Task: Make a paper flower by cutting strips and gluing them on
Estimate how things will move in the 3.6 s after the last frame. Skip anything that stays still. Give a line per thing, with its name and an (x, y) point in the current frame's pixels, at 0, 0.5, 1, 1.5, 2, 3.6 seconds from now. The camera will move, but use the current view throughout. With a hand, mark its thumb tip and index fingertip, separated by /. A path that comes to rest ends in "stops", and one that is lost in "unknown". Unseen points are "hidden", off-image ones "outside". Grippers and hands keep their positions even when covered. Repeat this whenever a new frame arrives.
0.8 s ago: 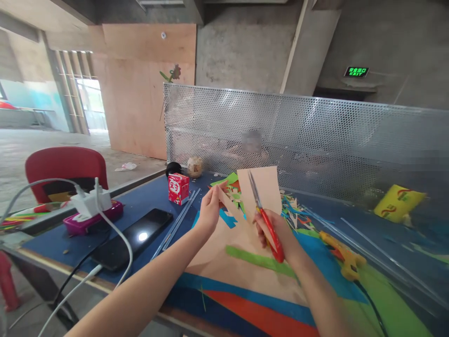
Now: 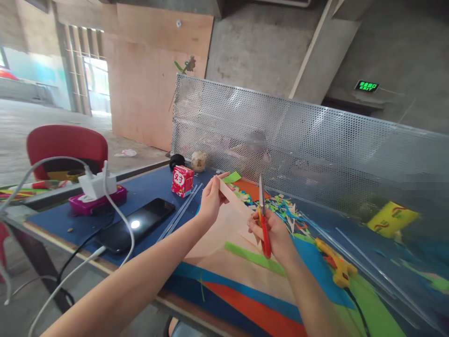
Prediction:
red and yellow scissors: (263, 221) (288, 216) (277, 228) (272, 233) (277, 230) (302, 219)
long beige paper strip: (235, 201) (245, 200) (241, 207) (240, 203) (252, 209) (264, 259)
left hand: (219, 175)/(229, 174) (219, 180)/(231, 181) (220, 182)/(230, 183) (227, 178)/(234, 187) (251, 208)/(250, 208) (271, 254)/(261, 255)
right hand: (246, 223)/(254, 218) (272, 221)/(278, 214) (264, 237)/(267, 231) (261, 240)/(264, 234) (267, 236)/(268, 229) (283, 219)/(288, 217)

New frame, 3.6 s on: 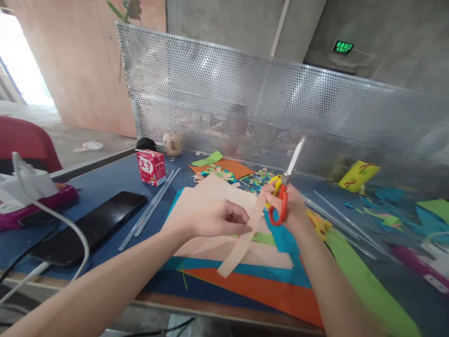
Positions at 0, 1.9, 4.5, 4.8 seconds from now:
red and yellow scissors: (283, 189) hidden (263, 215) (262, 216)
long beige paper strip: (247, 236) (188, 155) (194, 155) (194, 154)
left hand: (252, 230)/(242, 233) (199, 156)/(200, 160) (201, 158)/(201, 160) (202, 159)/(202, 161)

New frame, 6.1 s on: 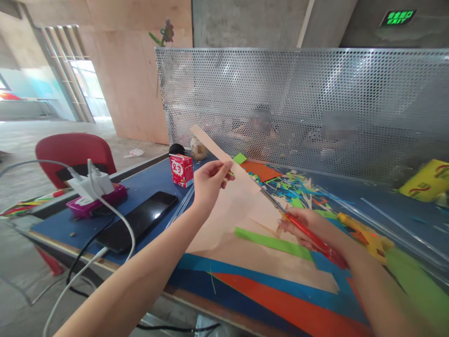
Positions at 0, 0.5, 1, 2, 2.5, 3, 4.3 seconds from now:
long beige paper strip: (226, 160) (227, 161) (227, 162) (230, 163) (231, 165) (233, 166) (237, 170)
left hand: (232, 163)/(231, 165) (233, 164)/(231, 166) (235, 166)/(233, 168) (237, 167)/(235, 171) (239, 168)/(237, 174) (241, 170)/(238, 175) (243, 173)/(242, 177)

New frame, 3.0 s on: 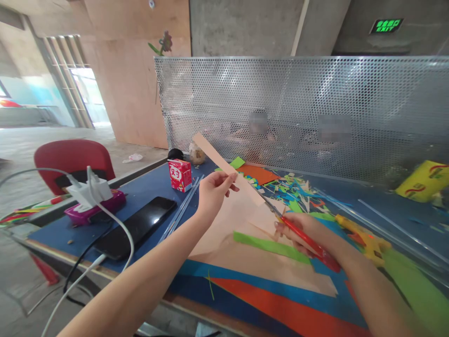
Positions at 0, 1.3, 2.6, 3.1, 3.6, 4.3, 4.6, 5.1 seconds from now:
red and yellow scissors: (295, 229) (295, 230) (291, 228) (290, 228) (288, 225) stops
long beige paper strip: (230, 170) (234, 174) (237, 177) (238, 177) (240, 179) (245, 184) stops
left hand: (238, 174)/(235, 179) (241, 177)/(239, 182) (244, 180)/(242, 186) (245, 181)/(244, 186) (247, 182)/(246, 186) (247, 183)/(238, 181) (248, 183)/(239, 181) (250, 186)/(241, 183)

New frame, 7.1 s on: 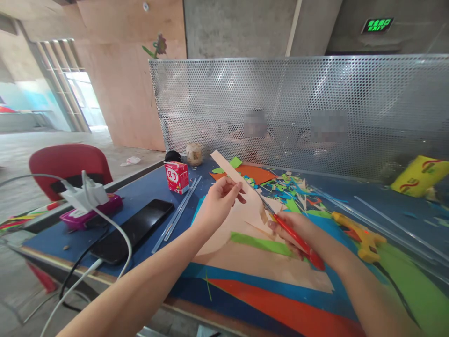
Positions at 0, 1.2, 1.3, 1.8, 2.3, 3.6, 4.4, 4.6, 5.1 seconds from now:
red and yellow scissors: (281, 223) (281, 222) (281, 222) (280, 222) (280, 222) (279, 224) (278, 223) (278, 222) (288, 214)
long beige paper strip: (239, 181) (243, 184) (244, 183) (244, 184) (244, 186) (241, 186) (242, 186) (244, 187) (245, 193)
left hand: (242, 183)/(240, 190) (246, 186)/(242, 193) (247, 186)/(241, 193) (249, 189)/(244, 195) (250, 190)/(245, 196) (243, 185)/(240, 193) (245, 186)/(242, 194) (247, 188)/(244, 196) (242, 184)/(240, 191)
right hand: (264, 222)/(277, 230) (265, 220)/(275, 230) (267, 219)/(275, 229) (264, 222)/(276, 230) (267, 220)/(273, 232) (267, 222)/(273, 235) (266, 223)/(274, 233) (265, 221)/(273, 233) (268, 208)/(280, 217)

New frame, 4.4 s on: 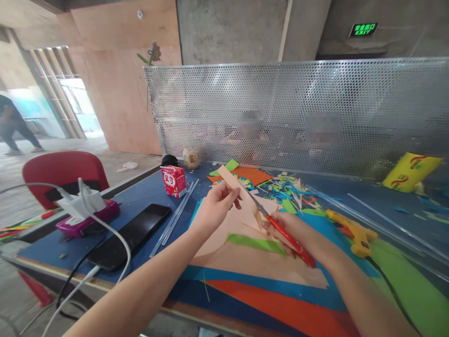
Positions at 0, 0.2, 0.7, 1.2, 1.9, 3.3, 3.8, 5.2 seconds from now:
red and yellow scissors: (274, 223) (274, 222) (283, 214) (303, 192) (310, 214) (295, 255) stops
long beige paper strip: (237, 188) (239, 189) (240, 195) (232, 189) (244, 206) (228, 234) (231, 238) (234, 247)
thin beige paper sliver: hidden hidden (265, 187) (280, 174) hidden hidden hidden hidden
small green paper piece: hidden hidden hidden hidden hidden (292, 199) (296, 182) (235, 183)
left hand: (240, 188)/(237, 196) (242, 190)/(239, 198) (237, 186)/(235, 193) (233, 185)/(230, 191) (243, 206)/(238, 210) (230, 206)/(228, 207) (230, 207)/(230, 209) (230, 218)/(232, 216)
right hand: (262, 223)/(270, 233) (261, 222)/(269, 232) (263, 209)/(275, 217) (296, 182)/(299, 197) (306, 210)/(316, 224) (288, 202)/(291, 202) (292, 187)/(292, 183) (233, 175)/(236, 176)

